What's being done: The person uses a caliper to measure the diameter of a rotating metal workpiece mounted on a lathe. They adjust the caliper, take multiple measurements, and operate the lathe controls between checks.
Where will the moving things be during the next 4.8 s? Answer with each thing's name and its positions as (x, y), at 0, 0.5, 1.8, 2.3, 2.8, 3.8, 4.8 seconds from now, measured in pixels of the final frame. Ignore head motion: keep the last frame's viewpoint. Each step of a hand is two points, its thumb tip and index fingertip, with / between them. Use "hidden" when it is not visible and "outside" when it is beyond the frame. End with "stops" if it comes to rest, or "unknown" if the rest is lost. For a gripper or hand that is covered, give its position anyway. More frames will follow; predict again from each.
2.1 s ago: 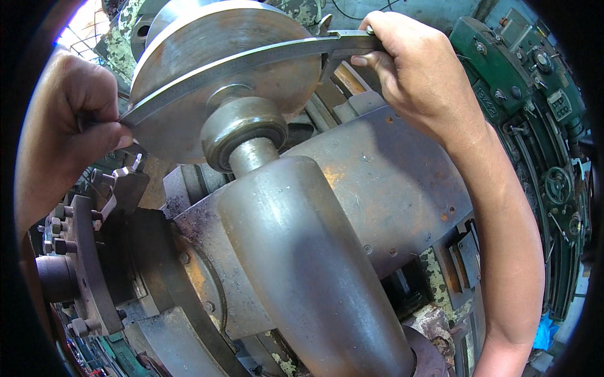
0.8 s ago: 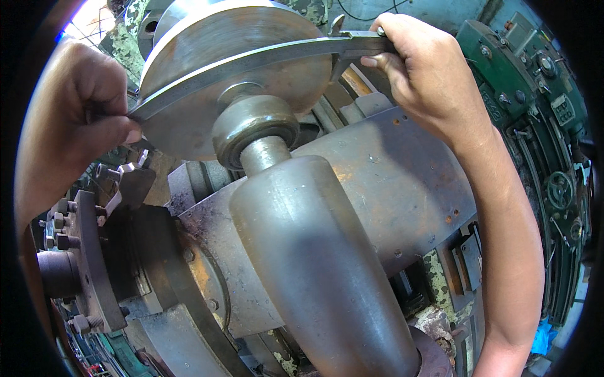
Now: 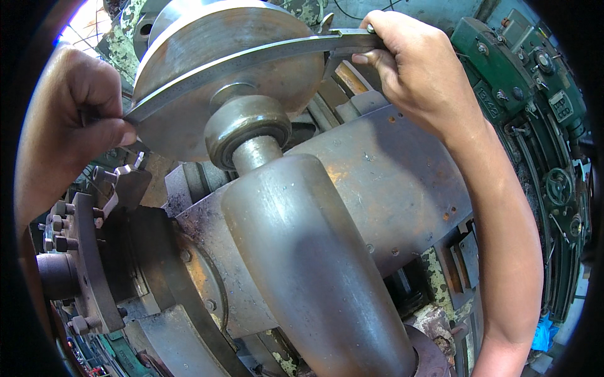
steel vernier caliper: (252, 59) (254, 58) (254, 61) (257, 64) (324, 61) (348, 68) hidden
left hand: (116, 128)/(99, 124) (119, 132)/(103, 126) (124, 139)/(108, 127) (123, 161)/(104, 132) (127, 164)/(102, 138) (135, 152)/(116, 136) unknown
right hand: (369, 51)/(370, 42) (368, 51)/(369, 43) (367, 51)/(369, 42) (369, 56)/(375, 43) (443, 109)/(461, 75) (460, 144)/(479, 105) unknown

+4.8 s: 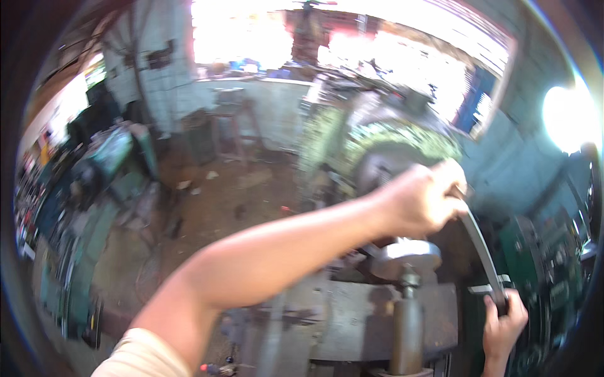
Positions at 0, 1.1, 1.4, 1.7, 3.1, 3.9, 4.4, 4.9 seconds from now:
steel vernier caliper: (482, 253) outside (255, 366) (265, 372) (257, 363) stops
large dark carriage handwheel: hidden (238, 266) (238, 266) (238, 266) (243, 288) (241, 286) stops
cross-slide dial with crank handle: hidden (211, 293) (211, 293) (211, 293) (209, 301) (208, 307) (207, 309) (203, 315)
left hand: (466, 210)/(461, 195) outside (229, 355)/(236, 349) (230, 361)/(239, 349) (231, 310)/(231, 313) (244, 262)/(244, 264) (255, 265)/(248, 267) (253, 266)/(248, 271)
right hand: (493, 301)/(502, 302) outside outside outside (193, 302)/(199, 303) (197, 286)/(195, 285) (199, 290)/(199, 290) (194, 306)/(195, 310)

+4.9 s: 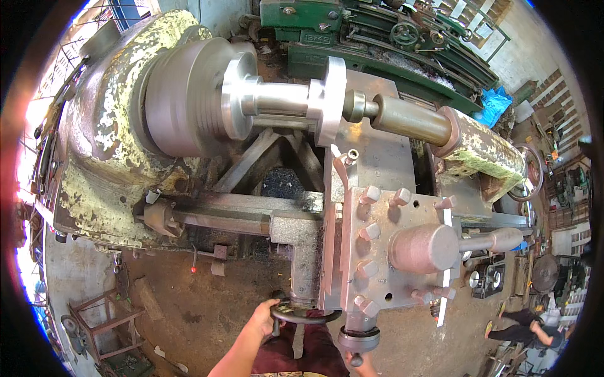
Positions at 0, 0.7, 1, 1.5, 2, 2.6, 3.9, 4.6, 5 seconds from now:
right hand: (343, 350)/(345, 347) (353, 352)/(372, 324) (365, 353)/(363, 326) (351, 345)/(381, 319) (343, 346)/(385, 322) (344, 346)/(385, 320) (356, 345)/(371, 316) stops

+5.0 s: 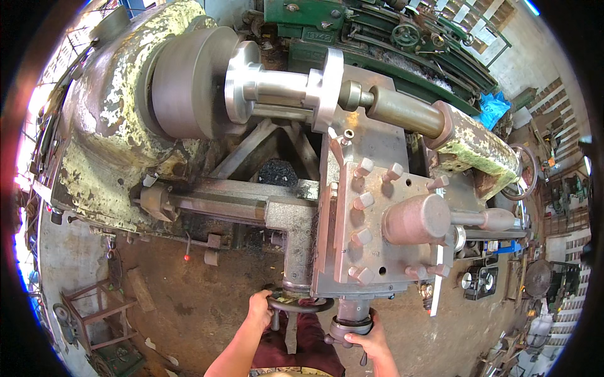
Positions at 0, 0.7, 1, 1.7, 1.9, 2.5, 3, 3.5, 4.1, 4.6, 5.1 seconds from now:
left hand: (269, 291)/(270, 293) (269, 290)/(271, 293) (269, 290)/(270, 293) (269, 289)/(270, 291) (269, 289)/(271, 291) (319, 323)/(292, 298) (350, 336)/(337, 313) (354, 334)/(337, 312) (356, 334)/(336, 312) stops

